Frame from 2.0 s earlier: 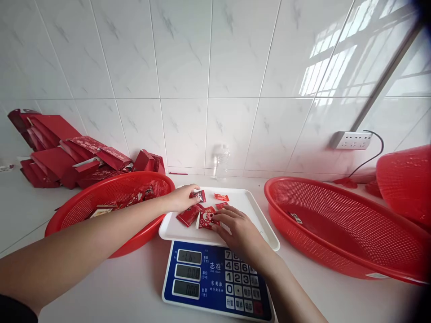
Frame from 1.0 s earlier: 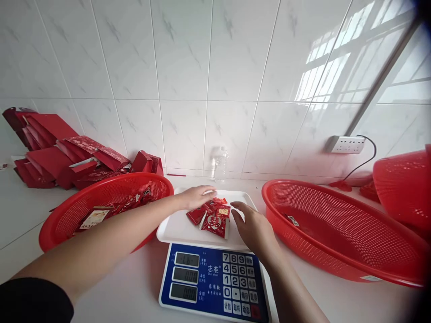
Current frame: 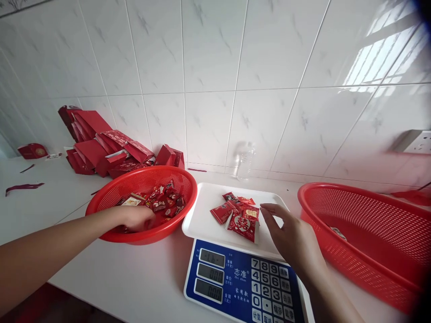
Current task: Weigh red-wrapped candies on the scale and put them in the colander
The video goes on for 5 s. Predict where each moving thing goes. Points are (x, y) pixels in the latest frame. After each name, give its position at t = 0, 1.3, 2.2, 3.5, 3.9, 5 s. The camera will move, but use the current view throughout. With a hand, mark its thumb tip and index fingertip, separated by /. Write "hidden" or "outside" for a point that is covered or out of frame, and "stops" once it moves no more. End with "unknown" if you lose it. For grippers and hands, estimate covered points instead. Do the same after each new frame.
square red packet with white logo: (243, 225) (244, 229) (247, 233) (244, 233) (238, 226) (231, 216)
red candy packet with gold print: (251, 214) hidden hidden (250, 214) (255, 220) (243, 219)
left hand: (147, 230)/(148, 228) (265, 214)/(260, 214) (266, 223)/(257, 211) (262, 228)/(251, 210) (258, 214)/(250, 200) (249, 236)/(241, 197)
right hand: (263, 211)/(260, 211) (271, 215)/(259, 207) (270, 224)/(257, 225) (265, 219)/(253, 217) (271, 213)/(259, 207) (256, 222)/(247, 215)

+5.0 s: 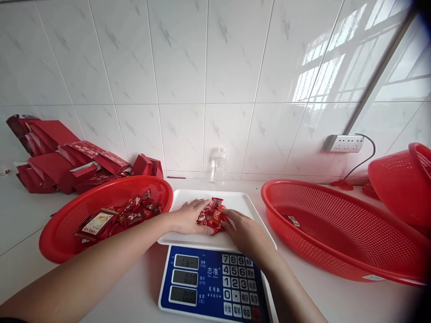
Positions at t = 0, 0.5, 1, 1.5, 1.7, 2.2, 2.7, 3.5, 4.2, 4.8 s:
slim orange-red candy: hidden hidden hidden hidden (227, 219) (228, 217) (227, 208) (212, 194) (213, 203) (211, 198)
square red packet with white logo: (204, 218) hidden hidden hidden (195, 213) (195, 213) (195, 213) hidden hidden hidden
left hand: (218, 234)/(213, 200) (234, 223)/(228, 209) (225, 224)/(222, 206) (219, 221)/(219, 199) (198, 218)/(202, 202) (176, 233)/(182, 224) (175, 233)/(181, 225) (213, 190)/(214, 201) (211, 197)/(202, 216) (207, 194)/(207, 209)
right hand: (225, 220)/(219, 215) (237, 216)/(226, 211) (229, 218)/(224, 214) (233, 223)/(222, 221) (229, 221)/(223, 217) (233, 220)/(225, 213) (233, 202)/(226, 201) (217, 187)/(216, 194) (201, 204)/(214, 220) (210, 198)/(212, 216)

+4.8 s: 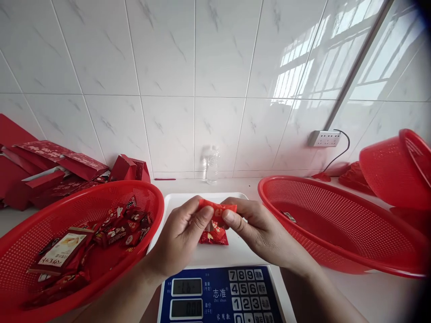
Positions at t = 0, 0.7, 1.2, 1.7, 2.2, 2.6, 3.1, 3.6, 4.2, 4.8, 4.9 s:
slim orange-red candy: (218, 210) (209, 218) (209, 220) (211, 207) (213, 207) (210, 216) (232, 216) (226, 219) (211, 224) stops
left hand: (212, 206)/(212, 225) (223, 215)/(208, 239) (225, 220)/(214, 244) (218, 211)/(221, 220) (219, 209)/(217, 219) (195, 213)/(206, 211) (209, 225)/(219, 224) (210, 236)/(221, 240) (189, 192)/(190, 176) (93, 183)/(92, 155) (87, 184)/(85, 156)
right hand: (218, 212)/(221, 233) (215, 226)/(220, 235) (216, 224)/(222, 239) (218, 211)/(223, 227) (220, 200)/(227, 220) (218, 230)/(219, 229) (244, 210)/(243, 223) (230, 220)/(226, 222) (227, 213)/(220, 206) (283, 223)/(285, 216) (280, 224)/(282, 218)

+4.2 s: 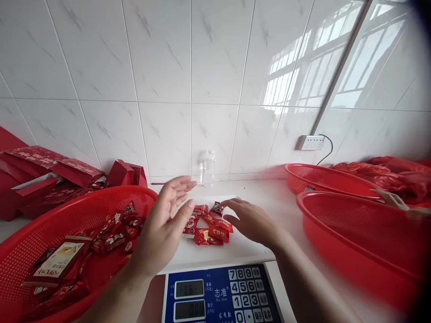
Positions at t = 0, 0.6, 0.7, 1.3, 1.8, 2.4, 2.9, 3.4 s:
square red packet with white logo: (190, 225) (190, 225) (190, 225) (190, 225) (190, 225) (190, 225) (186, 226) (202, 219)
red candy packet with gold print: (209, 237) (209, 237) (209, 237) (204, 233) (224, 210) hidden hidden hidden
left hand: (193, 197)/(193, 181) (115, 192)/(112, 167) (110, 194)/(107, 168) (93, 200)/(86, 172) (110, 204)/(109, 179) (127, 207)/(125, 183) (122, 207)/(123, 182) (119, 212)/(124, 187)
right hand: (226, 215)/(219, 209) (277, 222)/(279, 216) (275, 223)/(276, 218) (201, 244)/(198, 225) (229, 208)/(228, 211) (234, 207)/(235, 194) (178, 222)/(183, 209) (196, 220)/(195, 211)

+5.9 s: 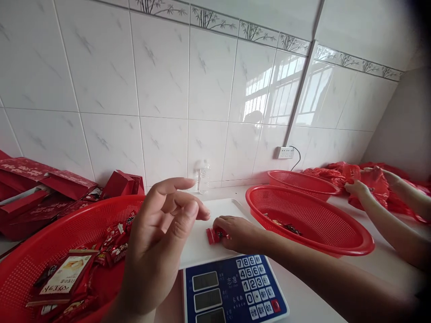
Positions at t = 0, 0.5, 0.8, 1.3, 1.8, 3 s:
cream and red snack packet: (66, 275) (66, 275) (66, 275) (60, 295) hidden (228, 210)
left hand: (192, 199)/(195, 184) (209, 207)/(213, 192) (250, 237)/(258, 225) (118, 258)/(116, 239) unknown

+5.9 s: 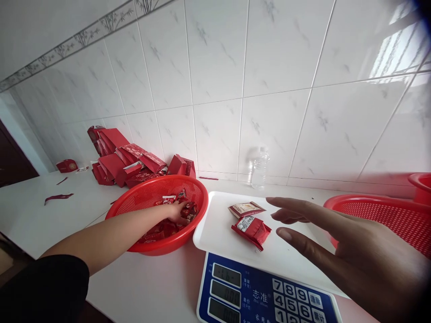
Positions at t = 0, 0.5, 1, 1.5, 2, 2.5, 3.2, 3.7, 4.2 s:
small red packet with round emblem: hidden hidden (175, 188) (233, 224) (237, 237) stops
slim orange-red candy: hidden hidden hidden (235, 203) (247, 207) (261, 227) stops
right hand: (281, 225)/(267, 204) (285, 225)/(271, 205) (297, 228)/(279, 205) (303, 228)/(283, 200) (312, 229)/(286, 200) (313, 228)/(286, 200) (308, 228)/(284, 200) (305, 227)/(283, 202) (293, 227)/(275, 202)

